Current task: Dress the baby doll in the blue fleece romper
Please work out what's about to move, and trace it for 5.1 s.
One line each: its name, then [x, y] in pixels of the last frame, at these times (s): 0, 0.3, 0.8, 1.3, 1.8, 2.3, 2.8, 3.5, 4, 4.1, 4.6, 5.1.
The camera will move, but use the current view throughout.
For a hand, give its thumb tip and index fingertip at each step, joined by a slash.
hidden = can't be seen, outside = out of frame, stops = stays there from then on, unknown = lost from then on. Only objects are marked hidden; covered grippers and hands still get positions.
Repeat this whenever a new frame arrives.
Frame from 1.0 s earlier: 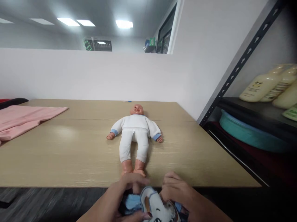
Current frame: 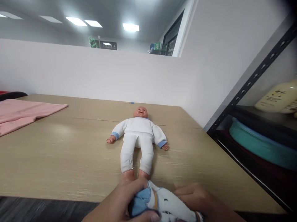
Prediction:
blue fleece romper: [158, 205] [153, 198] [147, 176] [144, 162] [143, 165] [141, 168] [139, 169] [131, 168] [134, 169] [134, 166] [139, 156] [145, 156]
baby doll in white clothes: [139, 133] [139, 133] [139, 133] [139, 133] [139, 133] [139, 133] [139, 133] [139, 133] [139, 133] [138, 127] [138, 128] [140, 127]
left hand: [153, 214]/[152, 202] [148, 186]/[149, 184] [137, 182]/[145, 171] [134, 165]/[142, 161] [131, 168]/[141, 174] [132, 167]/[133, 159] [129, 165]/[128, 163] [124, 165]/[125, 157] [127, 170]/[130, 158] [126, 167]/[128, 153] [128, 156]/[131, 153] [132, 140]/[132, 138]
right hand: outside [168, 203]/[155, 186] [153, 167]/[139, 157] [144, 166]/[132, 160] [159, 186]/[130, 169] [147, 163]/[147, 161] [147, 164]/[147, 163] [136, 161]/[142, 160] [139, 169]/[134, 158] [139, 169]/[132, 154] [141, 157]/[135, 150] [151, 148]/[144, 139]

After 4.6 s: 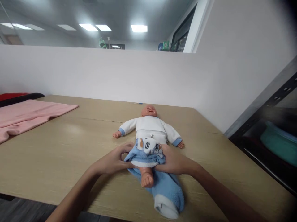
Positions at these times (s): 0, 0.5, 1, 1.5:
blue fleece romper: [151, 165] [158, 165] [159, 170] [163, 166]
baby doll in white clothes: [150, 132] [153, 132] [156, 130] [154, 128]
left hand: [139, 165]/[141, 160] [143, 145]/[142, 143] [158, 151]/[154, 143] [164, 152]/[163, 148]
right hand: [153, 166]/[147, 157] [166, 157]/[155, 144] [167, 155]/[156, 147] [174, 148]/[162, 140]

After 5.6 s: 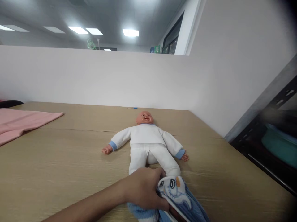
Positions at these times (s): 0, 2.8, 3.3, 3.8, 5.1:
blue fleece romper: [173, 200] [174, 200] [170, 187] [168, 188] [152, 166]
left hand: [168, 211]/[167, 185] [166, 213]/[169, 182] [166, 194]/[159, 190] [166, 202]/[163, 171] [136, 143]/[133, 143]

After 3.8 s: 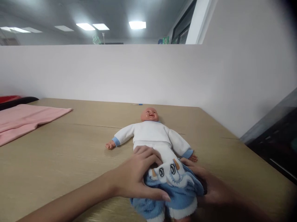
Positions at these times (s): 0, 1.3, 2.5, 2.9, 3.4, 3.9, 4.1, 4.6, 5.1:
blue fleece romper: [171, 190] [155, 165] [152, 164] [153, 163] [152, 163] [148, 166] stops
left hand: [168, 205]/[166, 172] [138, 141]/[136, 141] [138, 142]/[132, 146] [134, 137]/[133, 142] [130, 139]/[133, 139] [130, 139]/[131, 139] [131, 134]/[129, 135] [134, 137]/[131, 142] [130, 132]/[131, 136]
right hand: [187, 198]/[178, 170] [166, 143]/[168, 143] [164, 142]/[167, 147] [172, 139]/[165, 138] [172, 144]/[167, 140] [171, 147]/[166, 144] [169, 142]/[170, 143] [168, 141]/[166, 144] [170, 138]/[170, 142]

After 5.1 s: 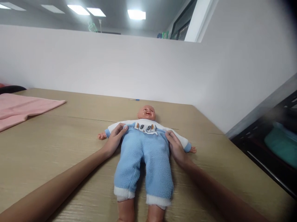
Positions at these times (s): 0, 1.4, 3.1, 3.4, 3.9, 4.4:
blue fleece romper: [144, 155] [141, 153] [143, 149] [143, 152] [143, 156] [141, 155]
left hand: [127, 126]/[127, 130] [118, 133]/[121, 130] [134, 114]/[135, 116] [132, 121]/[132, 121] [162, 133]/[161, 130] [165, 131]/[167, 130]
right hand: [164, 132]/[164, 136] [129, 122]/[123, 118] [140, 117]/[141, 120] [154, 124]/[156, 125] [180, 147]/[182, 138] [167, 131]/[170, 122]

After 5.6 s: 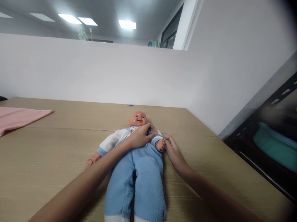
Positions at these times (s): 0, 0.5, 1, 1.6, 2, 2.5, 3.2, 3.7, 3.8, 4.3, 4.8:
left hand: [157, 134]/[156, 132] [150, 129]/[150, 127] [144, 129]/[146, 124] [149, 129]/[150, 126] [127, 139]/[127, 137] [119, 142]/[120, 143] [115, 139]/[120, 137] [163, 152]/[165, 133] [161, 148]/[164, 136] [157, 140]/[158, 131] [149, 130]/[148, 120]

